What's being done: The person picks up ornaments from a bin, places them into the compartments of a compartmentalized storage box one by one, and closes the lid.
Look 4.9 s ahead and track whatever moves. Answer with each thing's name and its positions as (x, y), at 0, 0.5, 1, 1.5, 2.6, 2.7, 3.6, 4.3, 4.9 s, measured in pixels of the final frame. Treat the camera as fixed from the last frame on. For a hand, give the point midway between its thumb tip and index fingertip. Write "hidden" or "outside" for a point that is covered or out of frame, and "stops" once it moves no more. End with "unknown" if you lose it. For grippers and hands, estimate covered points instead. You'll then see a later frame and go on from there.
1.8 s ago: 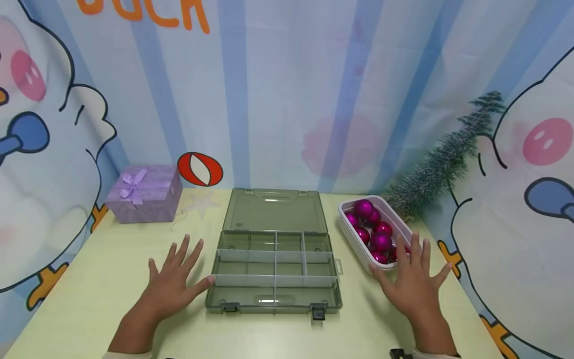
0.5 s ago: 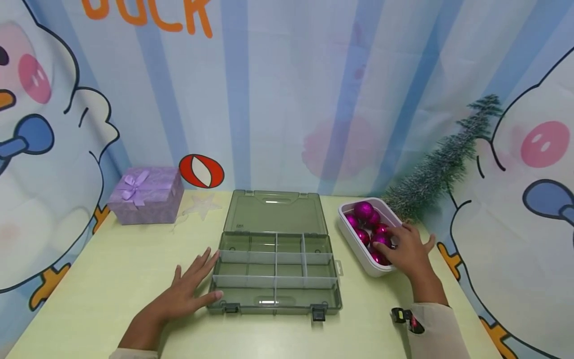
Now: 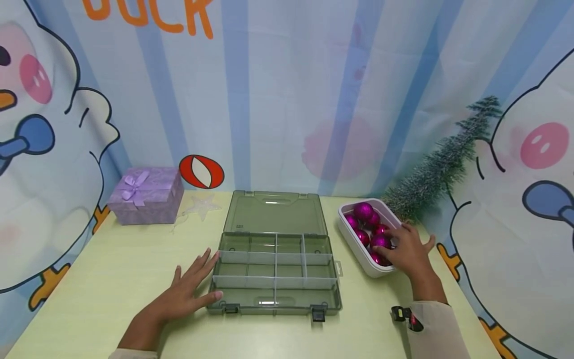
matte magenta ball ornament: (381, 244) (381, 239) (381, 234) (379, 229) (335, 223) (324, 224) (285, 226) (264, 219) (242, 235)
right hand: (371, 235) (372, 233) (374, 227) (370, 221) (332, 217) (322, 218) (287, 219) (267, 214) (247, 227)

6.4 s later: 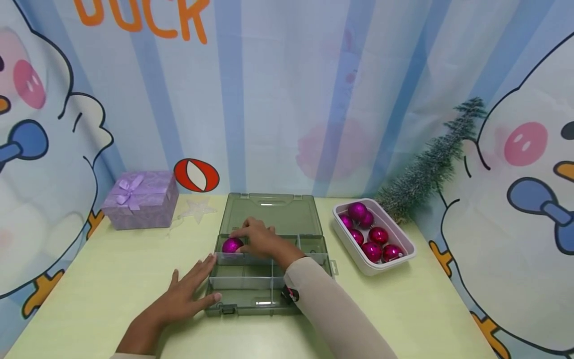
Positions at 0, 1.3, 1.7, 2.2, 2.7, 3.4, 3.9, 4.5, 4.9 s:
right hand: (237, 240) (278, 214) (305, 211) (333, 206) (345, 201) (350, 202) (350, 204) (356, 203) (361, 201)

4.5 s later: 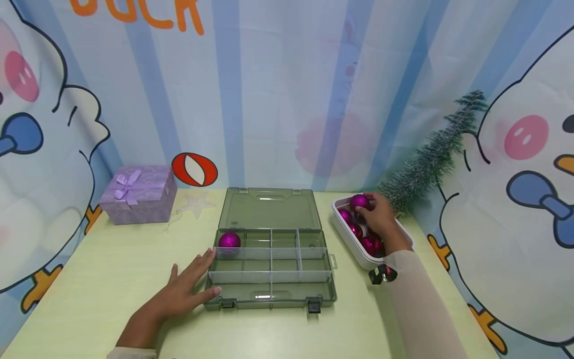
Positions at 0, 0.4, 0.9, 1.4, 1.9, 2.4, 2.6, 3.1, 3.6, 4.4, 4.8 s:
matte magenta ball ornament: (360, 202) (364, 200) (364, 196) (353, 196) (332, 198) (310, 202) (302, 204) (291, 208) (270, 220) (259, 234) (259, 237)
right hand: (355, 198) (360, 196) (359, 191) (348, 193) (329, 195) (308, 198) (302, 200) (290, 204) (271, 216) (260, 228) (260, 230)

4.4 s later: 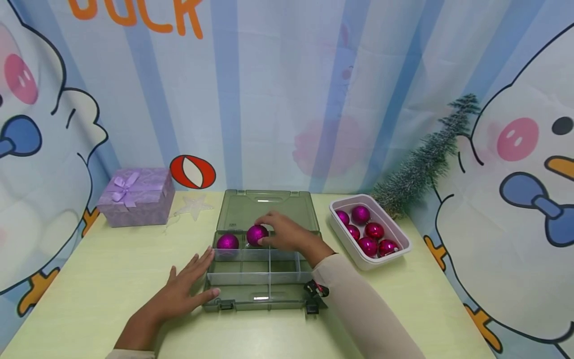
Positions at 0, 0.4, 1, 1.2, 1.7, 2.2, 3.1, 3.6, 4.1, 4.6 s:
right hand: (258, 230) (258, 232) (259, 234) (259, 234) (260, 233) (271, 221) (325, 211) (337, 208) (339, 206) (337, 211)

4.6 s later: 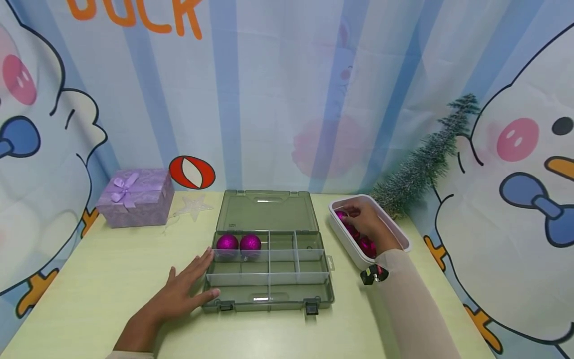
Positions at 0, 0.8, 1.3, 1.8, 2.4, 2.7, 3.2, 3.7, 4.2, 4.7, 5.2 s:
matte magenta ball ornament: (341, 215) (343, 216) (347, 212) (353, 206) (339, 205) (327, 209) (309, 217) (295, 230) (286, 236) (283, 240) (281, 244)
right hand: (337, 211) (337, 213) (343, 206) (351, 200) (337, 201) (325, 206) (309, 213) (296, 225) (288, 232) (285, 234) (285, 236)

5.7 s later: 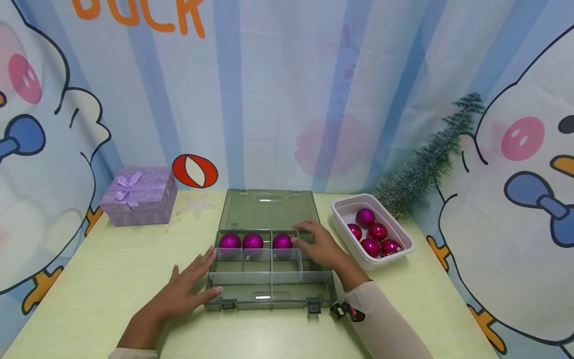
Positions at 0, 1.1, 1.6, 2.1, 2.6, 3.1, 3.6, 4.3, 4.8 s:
matte magenta ball ornament: (365, 217) (365, 217) (365, 217) (365, 217) (361, 218) (359, 220) (362, 215) (359, 207) (347, 207)
right hand: (292, 229) (346, 210) (357, 209) (357, 207) (351, 211) (352, 213) (356, 209) (356, 202) (345, 204)

